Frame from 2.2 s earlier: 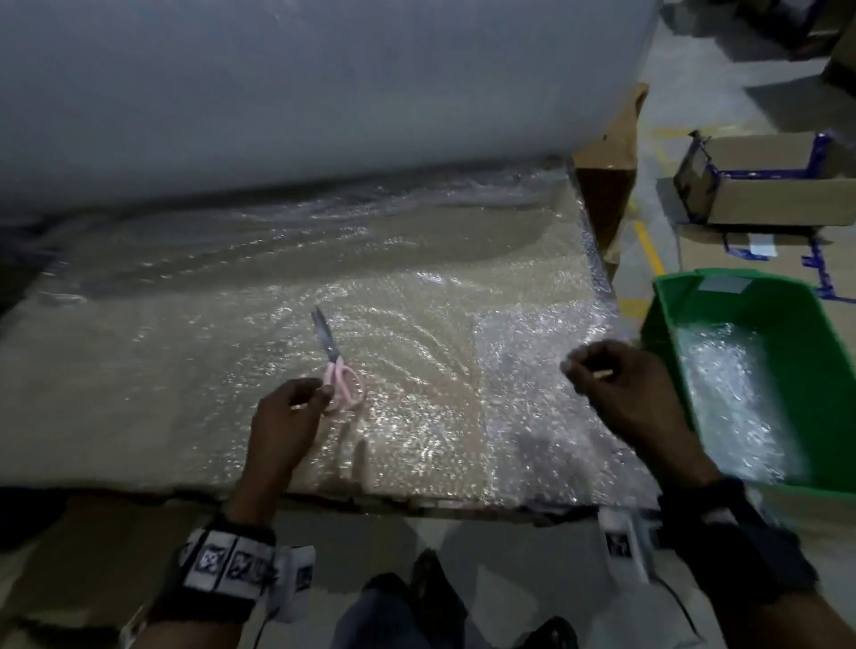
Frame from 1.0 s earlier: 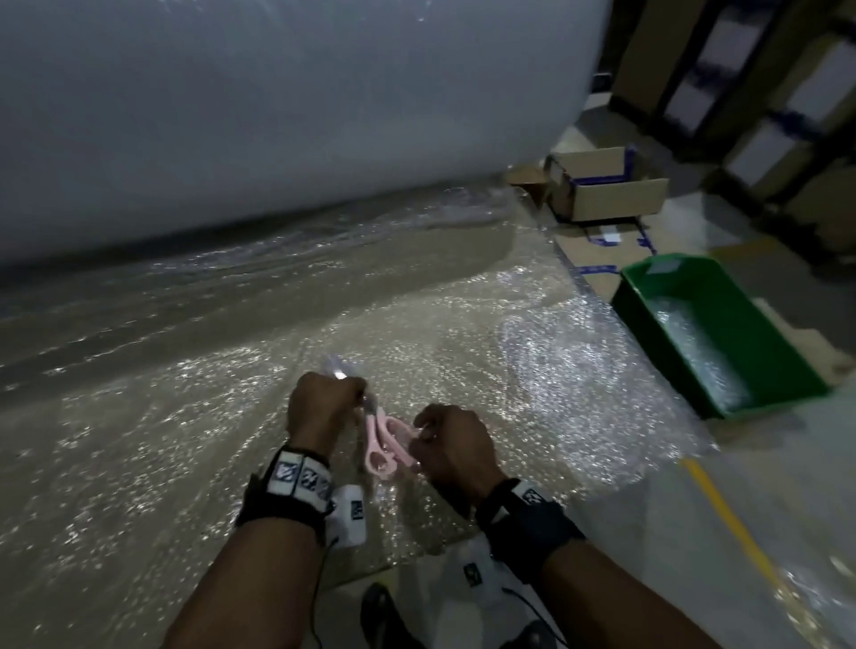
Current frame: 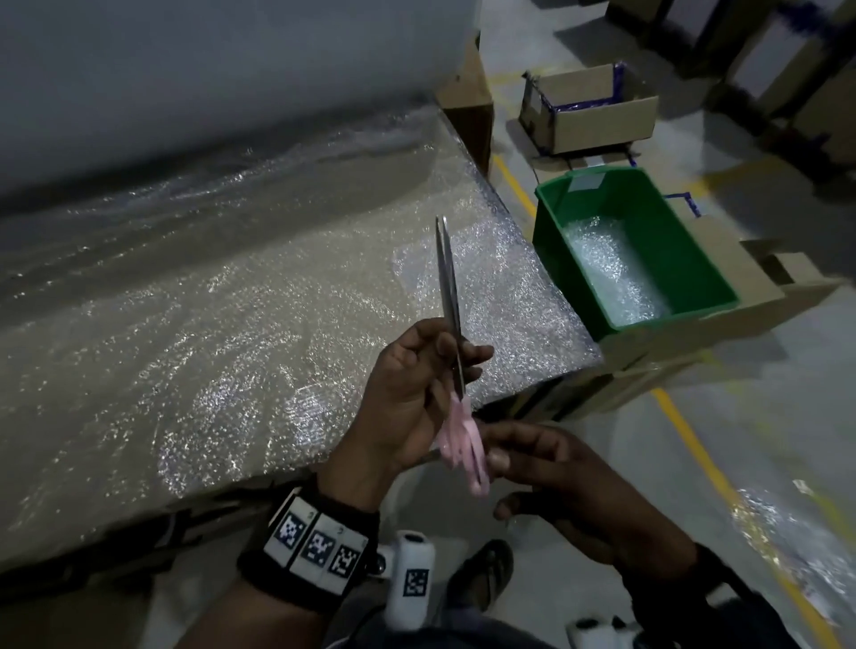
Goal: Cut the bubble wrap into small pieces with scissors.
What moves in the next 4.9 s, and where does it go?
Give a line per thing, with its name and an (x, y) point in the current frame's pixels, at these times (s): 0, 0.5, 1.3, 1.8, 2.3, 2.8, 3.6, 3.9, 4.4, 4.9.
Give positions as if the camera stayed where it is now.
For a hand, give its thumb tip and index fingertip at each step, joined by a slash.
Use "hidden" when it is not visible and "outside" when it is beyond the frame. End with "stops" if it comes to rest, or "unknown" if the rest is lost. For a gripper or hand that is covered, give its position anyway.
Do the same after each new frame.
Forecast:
pink-handled scissors: (459, 388) (497, 427) (463, 426) (459, 454) (496, 466) (498, 508) (456, 417) (447, 398) (438, 382) (433, 376)
left hand: (459, 337)/(456, 336) (501, 376)/(492, 375) (437, 394)/(445, 382) (439, 414)/(447, 400) (439, 432)/(429, 410) (419, 425)/(417, 409) (416, 417)/(417, 408) (417, 420)/(418, 413) stops
right hand: (487, 465)/(466, 442) (508, 494)/(484, 493) (537, 461)/(549, 460) (518, 526)/(501, 525) (510, 539)/(493, 518) (522, 582)/(513, 565) (471, 458)/(458, 463) (456, 430)/(446, 444) (439, 398)/(440, 426) (437, 402)/(438, 422)

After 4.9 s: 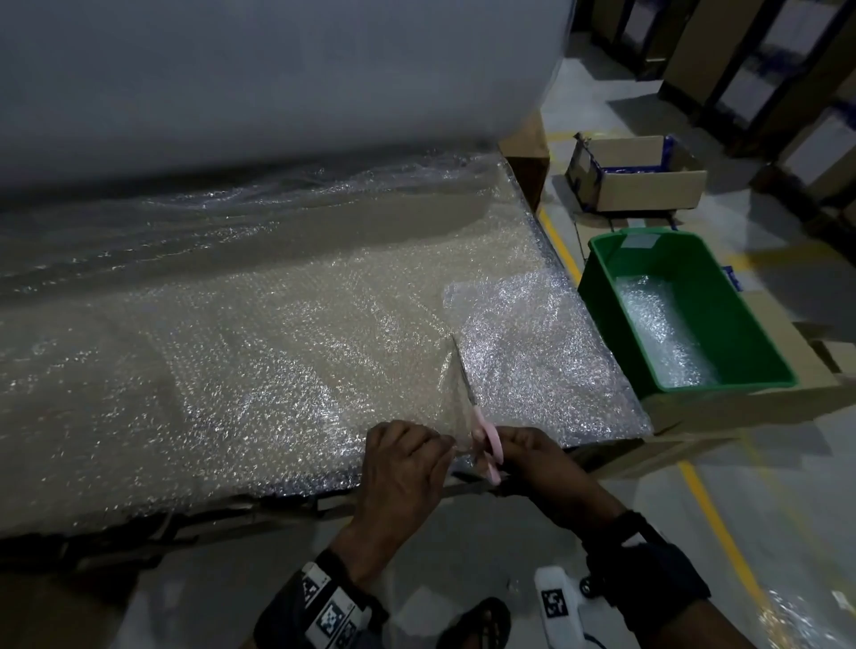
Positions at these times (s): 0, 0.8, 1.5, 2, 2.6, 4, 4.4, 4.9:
pink-handled scissors: (476, 407) (472, 395) (467, 385) (465, 373) (459, 363) (459, 346) (456, 339) (457, 338)
right hand: (477, 434)/(477, 455) (467, 404)/(467, 435) (462, 401)/(476, 435) (459, 381)/(457, 415) (451, 372)/(451, 401) (449, 356)/(450, 381) (448, 346)/(447, 374) (446, 345)/(447, 371)

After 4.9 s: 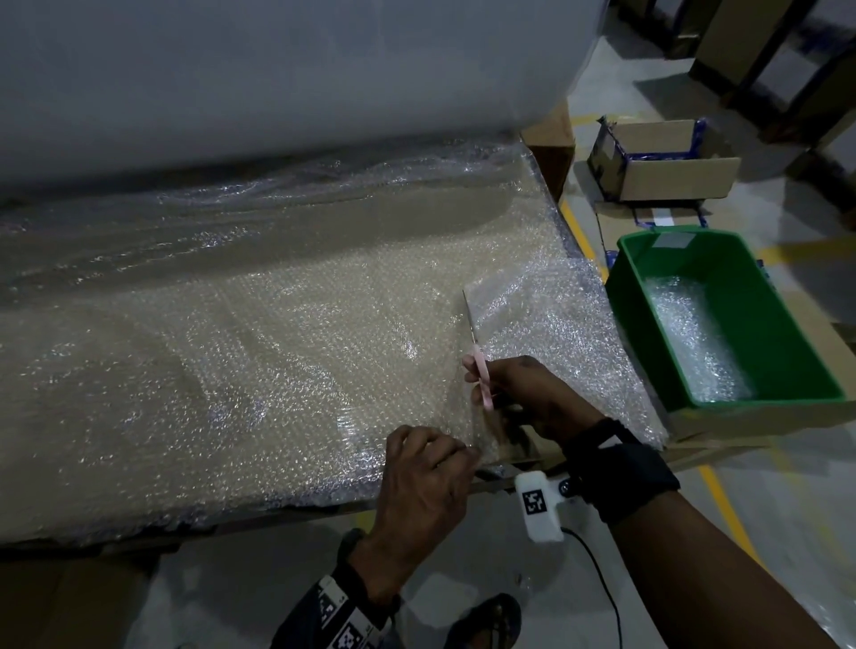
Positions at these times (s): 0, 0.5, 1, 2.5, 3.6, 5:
pink-handled scissors: (477, 348) (475, 341) (475, 337) (702, 346) (731, 254) (732, 263)
small bubble wrap piece: (563, 348) (563, 348) (563, 348) (563, 348) (563, 348) (573, 379)
left hand: (468, 465)/(475, 463) (468, 466)/(477, 464) (469, 468)/(478, 464) (542, 465)/(529, 443) (620, 432)/(617, 441) (633, 443)/(645, 456)
right hand: (466, 355)/(466, 382) (463, 344)/(462, 371) (463, 333)/(461, 371) (808, 366)/(747, 382) (757, 250)/(726, 285) (776, 253)/(732, 290)

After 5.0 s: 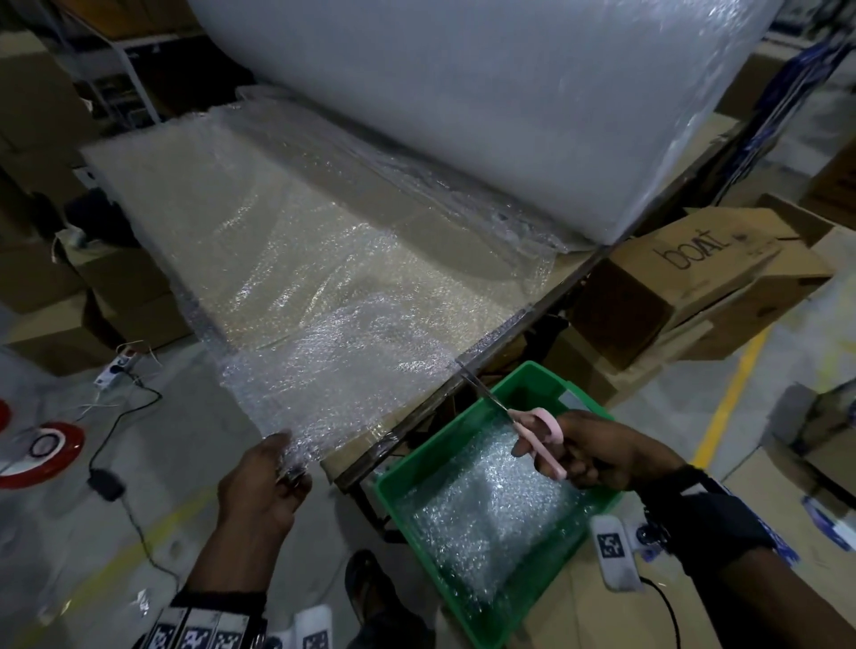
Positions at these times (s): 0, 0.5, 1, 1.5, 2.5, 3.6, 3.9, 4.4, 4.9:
pink-handled scissors: (512, 415) (503, 405) (502, 393) (505, 394) (507, 401) (491, 395) (487, 398) (479, 390) (473, 394)
small bubble wrap piece: (341, 379) (337, 375) (336, 378) (335, 377) (335, 379) (326, 379) (323, 381) stops
left hand: (295, 433)/(286, 444) (294, 434)/(287, 442) (294, 439)/(288, 447) (290, 440)/(283, 445) (286, 440)/(280, 448) (280, 440)/(273, 445) (275, 438)/(268, 444) (268, 440)/(263, 446) (266, 442)/(262, 446)
right hand: (529, 428)/(517, 456) (515, 407)/(506, 439) (525, 407)/(511, 430) (524, 402)/(514, 429) (529, 417)/(521, 439) (509, 406)/(501, 431) (505, 409)/(499, 433) (495, 402)/(488, 426) (490, 404)/(483, 430)

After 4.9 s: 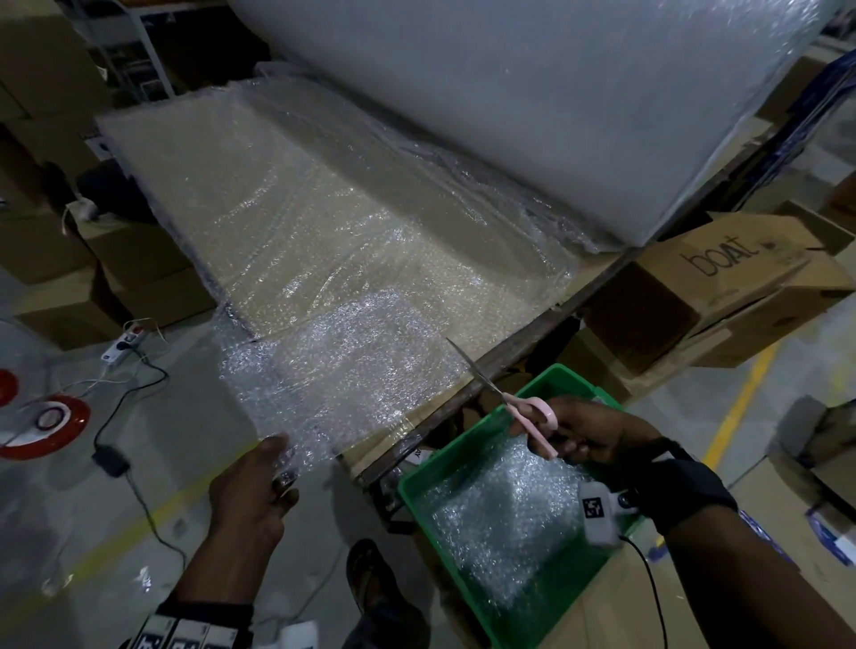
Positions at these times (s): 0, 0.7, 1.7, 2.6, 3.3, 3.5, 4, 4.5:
pink-handled scissors: (504, 396) (499, 398) (472, 372) (459, 360) (444, 346) (445, 348) (438, 345) (434, 350)
small bubble wrap piece: (340, 373) (337, 376) (342, 373) (336, 371) (330, 373) (330, 374) (326, 382) (323, 390)
left hand: (289, 434)/(285, 438) (287, 433)/(280, 440) (288, 444)/(282, 446) (280, 440)/(274, 441) (275, 443)/(270, 445) (275, 445)/(270, 446) (268, 452)/(265, 455) (263, 463)/(258, 466)
right hand: (525, 408)/(511, 433) (518, 416)/(507, 432) (485, 379)/(479, 408) (465, 364)/(476, 400) (456, 355)/(449, 378) (449, 354)/(447, 379) (446, 350)/(441, 373) (443, 358)/(437, 381)

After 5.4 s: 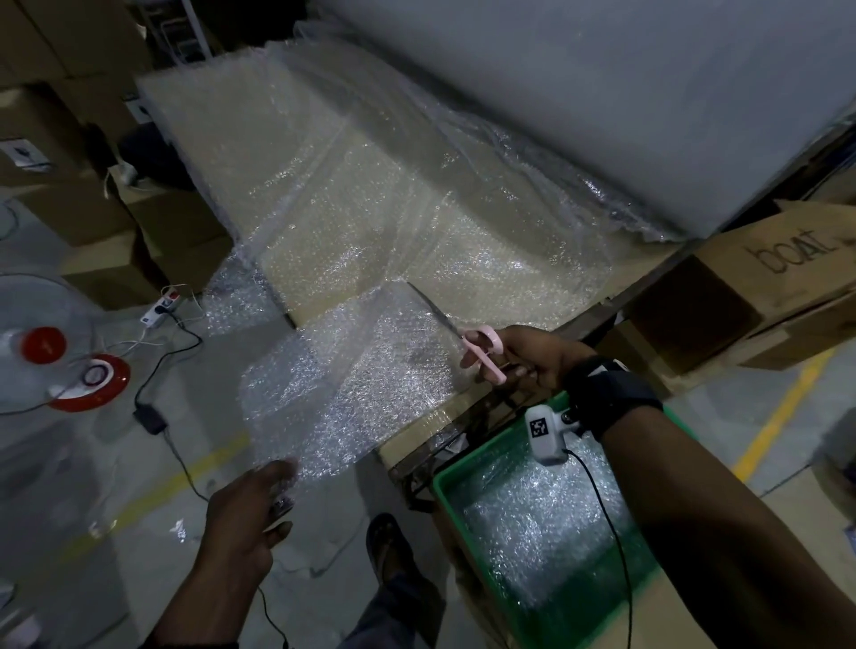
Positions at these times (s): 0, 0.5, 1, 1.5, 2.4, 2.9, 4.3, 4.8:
pink-handled scissors: (463, 337) (458, 335) (451, 329) (447, 329) (428, 318) (435, 327) (299, 312) (256, 275)
small bubble wrap piece: (356, 380) (354, 376) (350, 379) (346, 380) (340, 380) (340, 388) (384, 360) (357, 352)
large bubble wrap sheet: (374, 190) (373, 188) (366, 188) (364, 190) (361, 187) (367, 189) (319, 170) (314, 161)
left hand: (295, 454)/(286, 454) (291, 452)/(284, 452) (289, 455)/(280, 457) (285, 455)/(276, 457) (280, 460)/(271, 459) (285, 467)/(277, 469) (308, 371)/(326, 337) (281, 348)/(287, 352)
right hand: (474, 347)/(463, 365) (474, 351)/(462, 366) (464, 350)/(460, 361) (468, 354)/(452, 359) (431, 333)/(437, 354) (450, 353)/(442, 365) (278, 322)/(275, 348) (241, 257)/(251, 298)

